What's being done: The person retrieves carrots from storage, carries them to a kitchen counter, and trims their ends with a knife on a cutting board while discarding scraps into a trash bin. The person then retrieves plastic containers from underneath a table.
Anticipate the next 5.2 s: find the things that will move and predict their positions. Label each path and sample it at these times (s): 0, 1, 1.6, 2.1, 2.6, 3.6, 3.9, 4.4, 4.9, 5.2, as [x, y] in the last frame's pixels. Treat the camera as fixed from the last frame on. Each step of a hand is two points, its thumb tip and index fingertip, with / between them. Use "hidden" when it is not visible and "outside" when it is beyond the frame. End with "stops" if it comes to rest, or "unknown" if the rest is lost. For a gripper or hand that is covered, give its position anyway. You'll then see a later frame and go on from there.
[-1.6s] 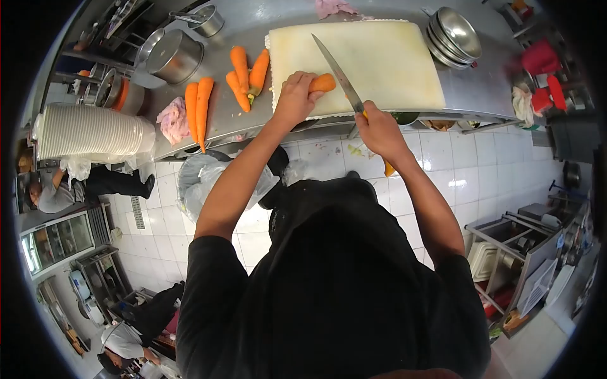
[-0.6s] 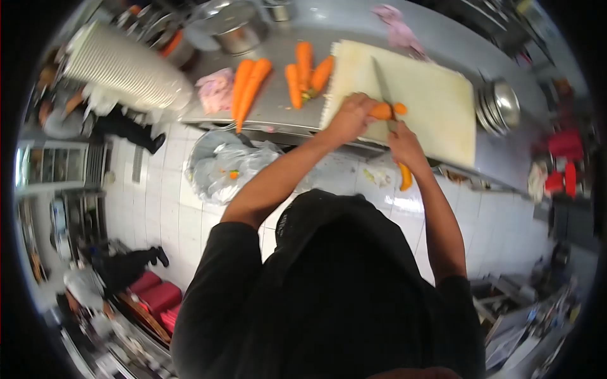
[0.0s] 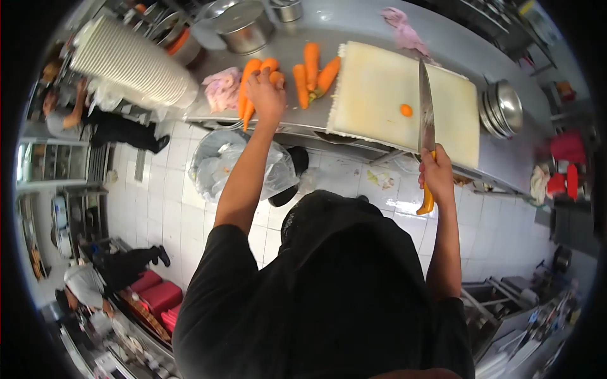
chef's knife with yellow handle: [427, 131] [428, 149] [427, 149] [425, 144] [399, 125] [389, 118] [390, 119] [419, 133] [436, 151] [424, 139]
short blunt carrot: [273, 81] [277, 96] stops
long tapered carrot: [312, 64] [312, 64] [314, 64] [348, 87] [353, 118] [353, 120] [316, 105] [266, 96] stops
round carrot end slice: hidden hidden hidden hidden hidden [401, 113] [401, 113] [401, 113] [313, 135] [263, 151]
left hand: [285, 78]/[275, 67] [241, 158]/[238, 150] [318, 55]/[305, 54] [354, 95]/[354, 80] [363, 123]/[366, 109] [364, 125]/[368, 112] [326, 106]/[317, 90] [306, 74]/[298, 59] [384, 129]/[383, 126] [267, 155]/[261, 148]
right hand: [424, 149]/[425, 157] [424, 162]/[425, 169] [419, 164]/[425, 160] [422, 163]/[428, 159] [401, 143]/[407, 142] [391, 135]/[395, 133] [391, 133]/[392, 133] [415, 153]/[416, 155] [429, 162]/[430, 165] [419, 152]/[421, 157]

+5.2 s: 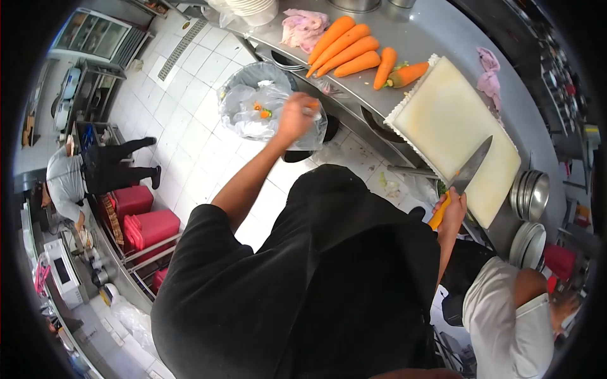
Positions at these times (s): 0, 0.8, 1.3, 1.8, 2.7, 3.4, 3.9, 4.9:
chef's knife with yellow handle: [463, 179] [460, 197] [461, 184] [451, 163] [447, 143] [466, 174] [469, 188] [348, 78]
small tapered carrot: [385, 68] [387, 64] [425, 109] [432, 128] [435, 129] [387, 67] stops
left hand: [316, 111]/[314, 101] [385, 81]/[383, 65] [401, 112]/[416, 99] [428, 134]/[441, 121] [431, 135]/[441, 124] [442, 112]/[449, 99] [422, 160]/[429, 155] [318, 75]/[309, 76]
right hand: [452, 187]/[451, 192] [447, 206]/[444, 210] [448, 200]/[449, 203] [447, 175]/[449, 178] [441, 156]/[443, 157] [456, 185]/[453, 189] [459, 197]/[457, 200] [349, 101]/[350, 99]

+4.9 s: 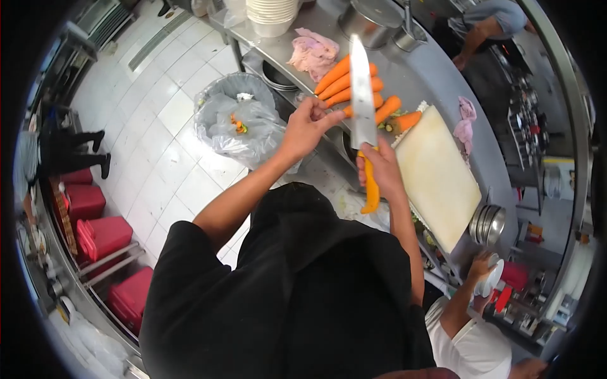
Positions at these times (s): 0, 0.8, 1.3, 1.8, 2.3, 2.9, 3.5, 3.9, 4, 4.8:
chef's knife with yellow handle: [364, 123] [434, 205] [437, 217] [433, 213] [434, 191] [432, 185] [431, 175] [428, 170] [427, 169] [454, 212]
thick carrot with greenish top: [407, 121] [407, 121] [407, 124] [406, 152] [410, 153] [410, 155] [411, 152] [410, 153] [408, 152] [385, 124]
left hand: [338, 115]/[325, 111] [378, 140]/[387, 123] [407, 134]/[411, 119] [423, 171]/[431, 163] [419, 167]/[424, 158] [417, 169]/[422, 161] [419, 164]/[423, 157] [414, 167]/[422, 157] [414, 165]/[422, 152] [430, 164]/[439, 153]
right hand: [362, 146]/[361, 142] [424, 216]/[422, 218] [431, 229]/[429, 231] [428, 225]/[426, 226] [432, 204]/[434, 201] [429, 198]/[431, 197] [429, 188]/[429, 187] [423, 181]/[426, 176] [423, 181]/[425, 176] [446, 220]/[451, 219]

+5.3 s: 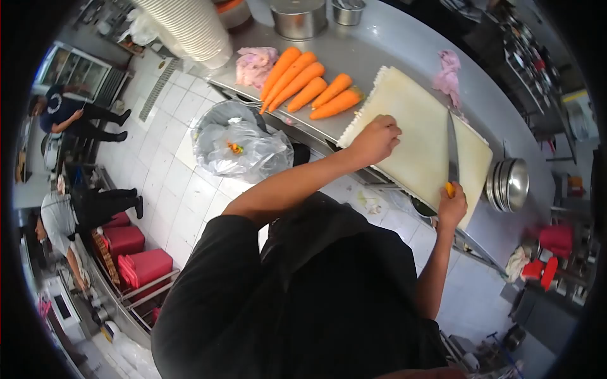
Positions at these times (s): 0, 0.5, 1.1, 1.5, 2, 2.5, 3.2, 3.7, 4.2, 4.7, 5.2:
thick carrot with greenish top: [338, 104] [338, 104] [338, 104] [339, 101] [337, 101] [217, 135] [140, 159] [124, 122] [176, 31] [147, 53] [116, 94]
metal tool on colourful cord: hidden hidden hidden hidden hidden hidden hidden hidden hidden [154, 70] [118, 101]
left hand: [394, 141]/[396, 135] [237, 127]/[233, 123] [269, 159]/[266, 152] [336, 124]/[339, 108] [340, 109]/[334, 89] [204, 142]/[205, 129] [122, 171]/[133, 165] [113, 126]/[122, 120] [173, 36]/[183, 30] [145, 61]/[151, 56] [108, 104]/[117, 99]
right hand: [443, 189]/[453, 182] [454, 172]/[458, 169] [424, 212]/[428, 209] [400, 203]/[402, 200] [376, 193]/[380, 188] [323, 186]/[326, 181] [211, 147]/[215, 135] [176, 125]/[181, 117] [181, 162]/[190, 159] [172, 127]/[181, 129] [163, 105]/[164, 117]

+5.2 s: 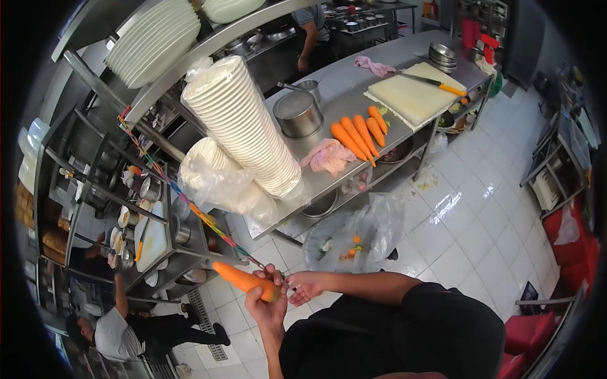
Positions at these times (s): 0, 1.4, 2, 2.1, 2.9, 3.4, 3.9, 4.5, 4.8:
thick carrot with greenish top: [247, 281] [252, 243] [341, 201] [367, 174] [387, 117] [492, 93] hidden hidden hidden
metal tool on colourful cord: [270, 272] [293, 267] hidden hidden hidden hidden hidden hidden hidden
left hand: [258, 289]/[263, 274] [264, 241]/[266, 237] [351, 204]/[339, 204] [373, 181]/[364, 182] [388, 121]/[370, 122] [496, 81]/[490, 69] [543, 132]/[542, 126] [540, 161]/[537, 157] [537, 167]/[533, 163]
right hand: [282, 273]/[287, 290] [402, 253]/[399, 257] [445, 324]/[442, 326] [451, 326]/[447, 328] [526, 249]/[524, 250] [511, 270]/[508, 271] [535, 219]/[534, 220] [540, 195]/[535, 200] [541, 198]/[536, 200]

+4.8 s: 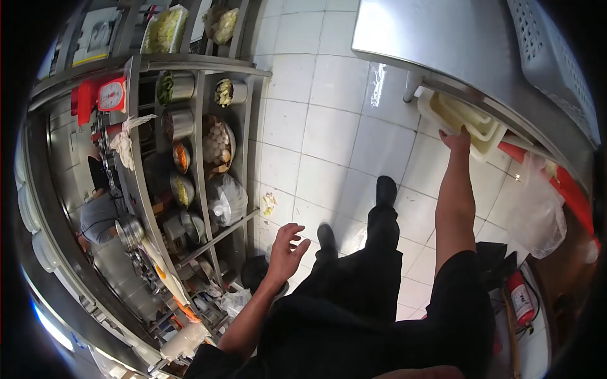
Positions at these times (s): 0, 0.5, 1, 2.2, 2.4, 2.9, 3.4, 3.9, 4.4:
stack of cream plastic containers: [462, 121] [463, 123] [462, 139] [467, 230] [461, 229] [455, 153] [467, 120] stops
cream perforated plastic basket: hidden hidden [474, 198] [433, 158] [435, 158] [439, 166] [443, 174] [428, 166] [447, 199]
left hand: [308, 242]/[303, 228] [329, 221]/[325, 205] [399, 153]/[397, 155] [422, 135]/[415, 115] [406, 151]/[398, 134] [342, 180]/[335, 167] [402, 61]/[402, 25] [367, 39]/[361, 9] [391, 50]/[396, 29]
right hand: [463, 123]/[454, 126] [456, 132]/[451, 131] [453, 169]/[449, 164] [446, 297]/[450, 281] [441, 291]/[445, 276] [445, 194]/[445, 192] [450, 156]/[446, 159] [416, 193]/[412, 198] [441, 230]/[442, 236]

